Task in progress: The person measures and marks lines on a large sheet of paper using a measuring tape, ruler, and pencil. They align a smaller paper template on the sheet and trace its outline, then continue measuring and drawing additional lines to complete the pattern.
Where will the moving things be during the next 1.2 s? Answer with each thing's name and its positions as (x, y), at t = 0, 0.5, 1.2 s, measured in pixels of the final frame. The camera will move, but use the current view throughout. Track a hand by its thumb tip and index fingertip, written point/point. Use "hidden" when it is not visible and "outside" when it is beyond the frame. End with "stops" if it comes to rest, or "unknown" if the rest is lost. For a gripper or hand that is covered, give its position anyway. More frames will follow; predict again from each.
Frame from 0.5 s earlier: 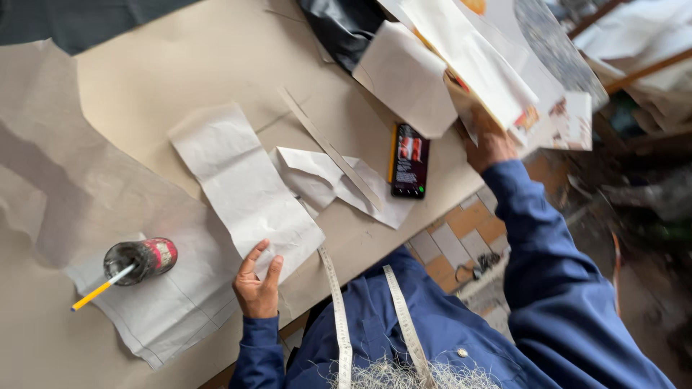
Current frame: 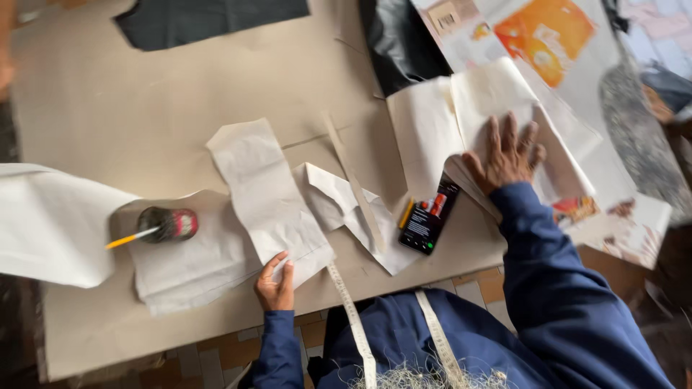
folded white paper sheets: (514, 121) (522, 120) (535, 118)
left hand: (289, 262)/(285, 253) (319, 238)/(318, 230) (280, 263)/(274, 253)
right hand: (467, 154)/(496, 119) (394, 176)/(400, 149) (525, 167)/(517, 167)

